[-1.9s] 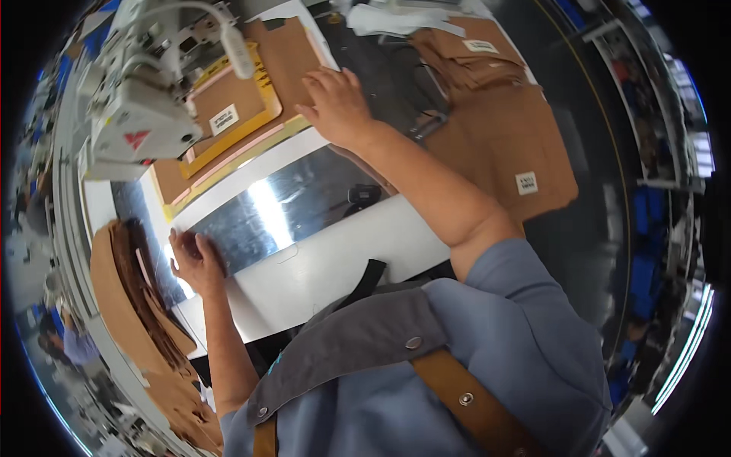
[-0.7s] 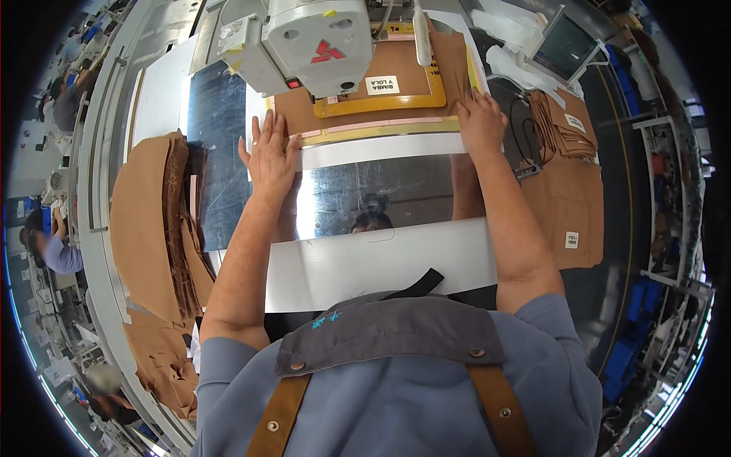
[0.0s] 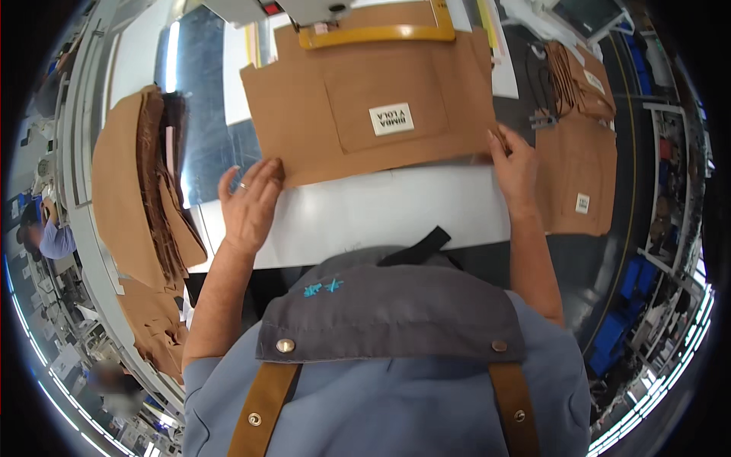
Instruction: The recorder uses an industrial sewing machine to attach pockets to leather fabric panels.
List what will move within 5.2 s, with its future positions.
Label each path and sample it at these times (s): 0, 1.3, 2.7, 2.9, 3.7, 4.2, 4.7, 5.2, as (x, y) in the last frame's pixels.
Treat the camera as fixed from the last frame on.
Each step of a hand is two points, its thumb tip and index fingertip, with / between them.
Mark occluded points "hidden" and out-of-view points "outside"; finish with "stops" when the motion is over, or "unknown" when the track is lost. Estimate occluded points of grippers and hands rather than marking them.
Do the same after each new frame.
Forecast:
brown panel with sewn pocket: (379, 97) (376, 107) (372, 83) (357, 76) (369, 77) (380, 119) (596, 182) (572, 176)
left hand: (277, 188)/(275, 178) (336, 191)/(327, 158) (362, 159)/(355, 154) (379, 161)/(359, 142) (370, 143)/(362, 134) (327, 189)/(335, 178) (520, 217)/(545, 205) (507, 216)/(522, 207)
right hand: (488, 135)/(493, 126) (446, 165)/(449, 138) (471, 106)/(489, 79) (473, 83)/(497, 57) (470, 82)/(479, 74) (472, 115)/(478, 100) (636, 205)/(640, 196) (606, 204)/(609, 199)

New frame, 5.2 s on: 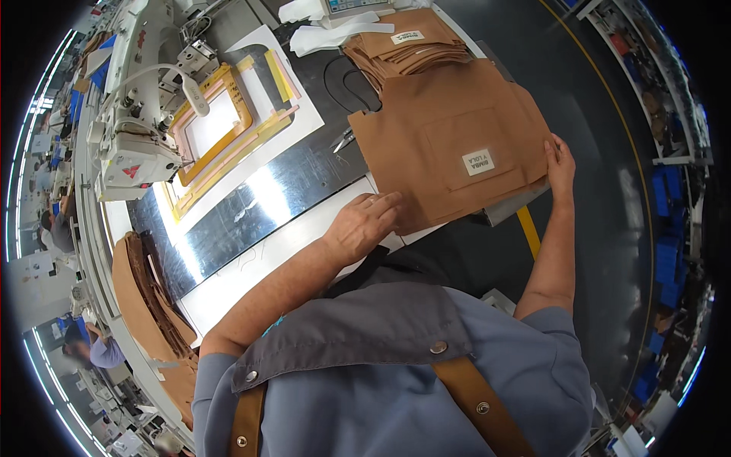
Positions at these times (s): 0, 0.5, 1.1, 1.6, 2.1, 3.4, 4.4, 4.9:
brown panel with sewn pocket: (457, 143) (441, 138) stops
plain brown fabric panel: (135, 303) (135, 303) (135, 303) (135, 303) (135, 298) (244, 226) (251, 228) (245, 220)
left hand: (388, 226)/(398, 211) (268, 254)/(262, 238) (234, 241)/(221, 223) (186, 212)/(173, 202) (133, 257)/(132, 258) (234, 235)/(211, 214) (200, 222)/(189, 220) (197, 206)/(188, 201)
right hand: (547, 142)/(551, 134) (438, 77)/(442, 65) (279, 151)/(270, 127) (285, 143)/(279, 117) (296, 132)/(293, 111) (258, 179)/(259, 157) (267, 166)/(268, 155) (271, 141)/(279, 140)

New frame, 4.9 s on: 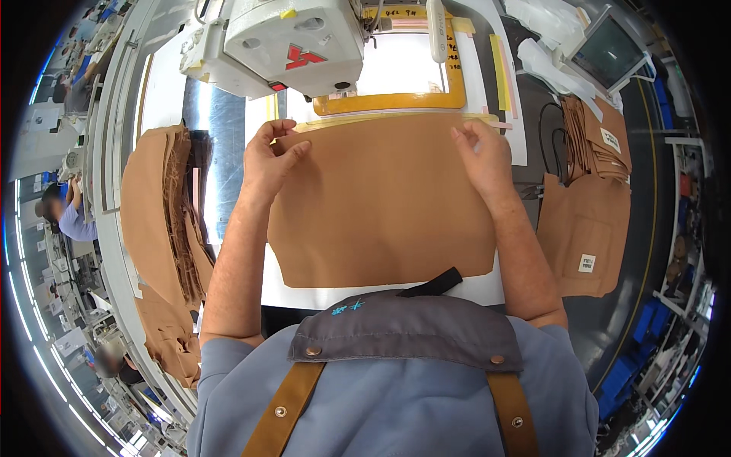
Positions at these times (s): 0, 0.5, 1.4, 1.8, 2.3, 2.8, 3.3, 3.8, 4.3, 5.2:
plain brown fabric panel: (385, 203) (390, 174) (396, 73) (405, 61) (395, 47) stops
thin white backing strip: hidden hidden hidden hidden hidden (543, 61) (551, 72) (550, 71) (458, 114) (397, 121)
left hand: (307, 143)/(292, 128) (305, 100)/(299, 103) (249, 113)/(250, 101) (279, 128)/(280, 116) (265, 110)/(266, 105) (257, 127)/(259, 122) (281, 140)/(273, 115) (313, 153)/(309, 126) (403, 159)/(413, 129) (369, 161)/(360, 123)
right hand: (453, 132)/(460, 136) (469, 105)/(477, 112) (457, 3)/(464, 7) (474, 16)/(482, 5) (464, 34)/(472, 14) (515, 67)/(519, 51) (543, 82)/(541, 74) (549, 76)/(549, 73) (430, 139)/(432, 136) (412, 166)/(422, 113)

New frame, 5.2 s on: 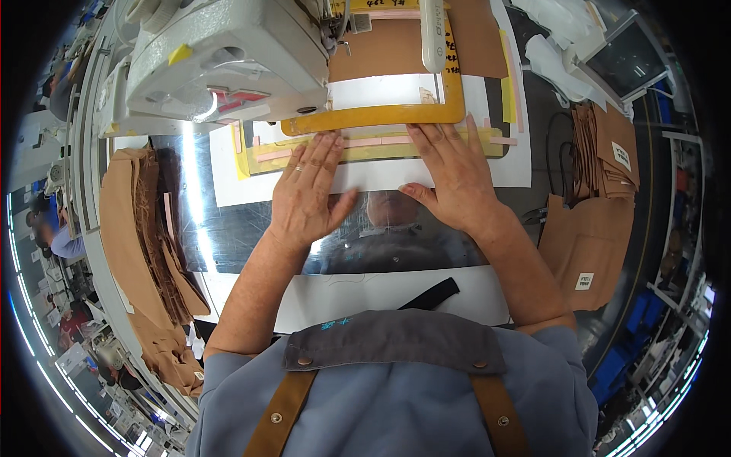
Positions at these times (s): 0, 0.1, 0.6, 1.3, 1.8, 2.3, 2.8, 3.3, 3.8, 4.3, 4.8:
plain brown fabric panel: (383, 48) (383, 48) (383, 48) (383, 48) (383, 48) (390, 49) (382, 71) (387, 76) (374, 76) stops
thin white backing strip: (383, 135) (381, 132) (375, 102) (381, 99) (377, 92) (377, 92) hidden hidden hidden hidden hidden
left hand: (351, 181)/(339, 139) (369, 193)/(348, 136) (379, 194)/(338, 123) (376, 187)/(332, 126) (323, 167)/(304, 132) (257, 103)/(260, 94) (252, 133)/(255, 124) (257, 151)/(258, 143) (253, 157)/(256, 146) (288, 179)/(259, 137) (290, 178)/(256, 136)
right hand: (400, 187)/(413, 124) (397, 186)/(410, 123) (388, 184)/(402, 114) (410, 166)/(438, 113) (473, 130)/(489, 90) (509, 84)/(502, 69) (513, 112)/(507, 99) (495, 149)/(491, 124) (488, 158)/(490, 127) (495, 158)/(495, 123) (494, 158)/(496, 124)

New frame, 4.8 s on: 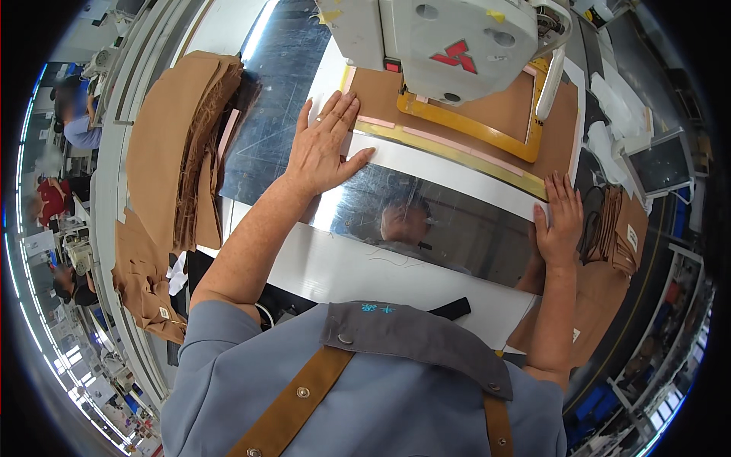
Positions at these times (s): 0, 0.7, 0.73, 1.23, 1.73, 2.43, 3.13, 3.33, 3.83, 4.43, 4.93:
brown pocket piece with label: (629, 231) (629, 231) (629, 231) (629, 231) (629, 231) (629, 231) (629, 231) (629, 231) (629, 231) (629, 234) (665, 254)
left hand: (369, 150)/(354, 100) (370, 149)/(364, 102) (371, 149)/(364, 102) (355, 143)/(354, 101) (347, 138)/(351, 100) (356, 143)/(357, 105) (351, 137)/(352, 97) (348, 142)/(345, 93) (332, 130)/(330, 96) (334, 129)/(333, 95) (355, 134)/(355, 112)
right hand: (537, 204)/(548, 178) (539, 203)/(549, 177) (539, 203)/(549, 177) (531, 201)/(545, 176) (528, 197)/(542, 175) (535, 201)/(547, 179) (538, 201)/(549, 180) (530, 198)/(543, 177) (608, 210)/(617, 201) (617, 222)/(620, 225) (667, 266)/(665, 268)

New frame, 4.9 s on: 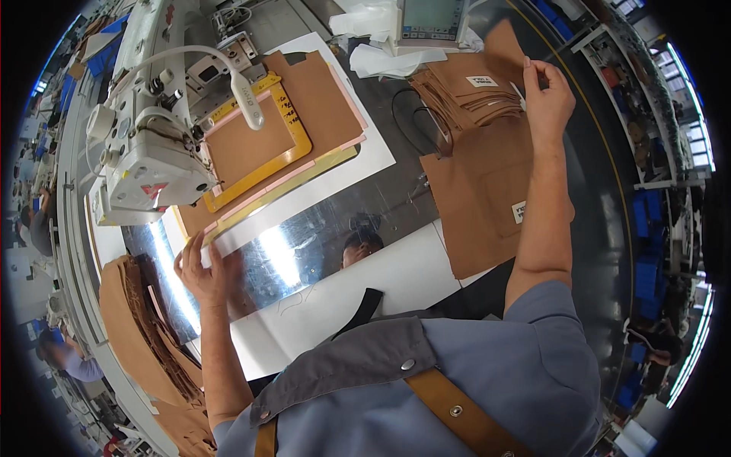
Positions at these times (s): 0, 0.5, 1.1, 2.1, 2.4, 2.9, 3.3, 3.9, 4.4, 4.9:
brown pocket piece with label: (511, 57) (296, 188) (300, 193) (273, 163) (261, 150) (254, 147) (251, 146) (250, 149) (250, 150) (257, 148)
left hand: (211, 246)/(201, 232) (295, 222)/(291, 216) (275, 218)/(267, 210) (249, 205)/(241, 202) (238, 196)/(238, 195) (239, 211)/(231, 193) (251, 210)/(234, 188) (251, 216)/(230, 191) (243, 214)/(226, 190) (260, 231)/(242, 208)
right hand: (524, 62)/(527, 65) (312, 216)/(312, 203) (258, 180)/(260, 176) (236, 148)/(239, 141) (223, 140)/(227, 132) (216, 132)/(225, 129) (223, 123)/(229, 123) (217, 127)/(224, 128) (218, 131)/(223, 129) (220, 133)/(227, 130)

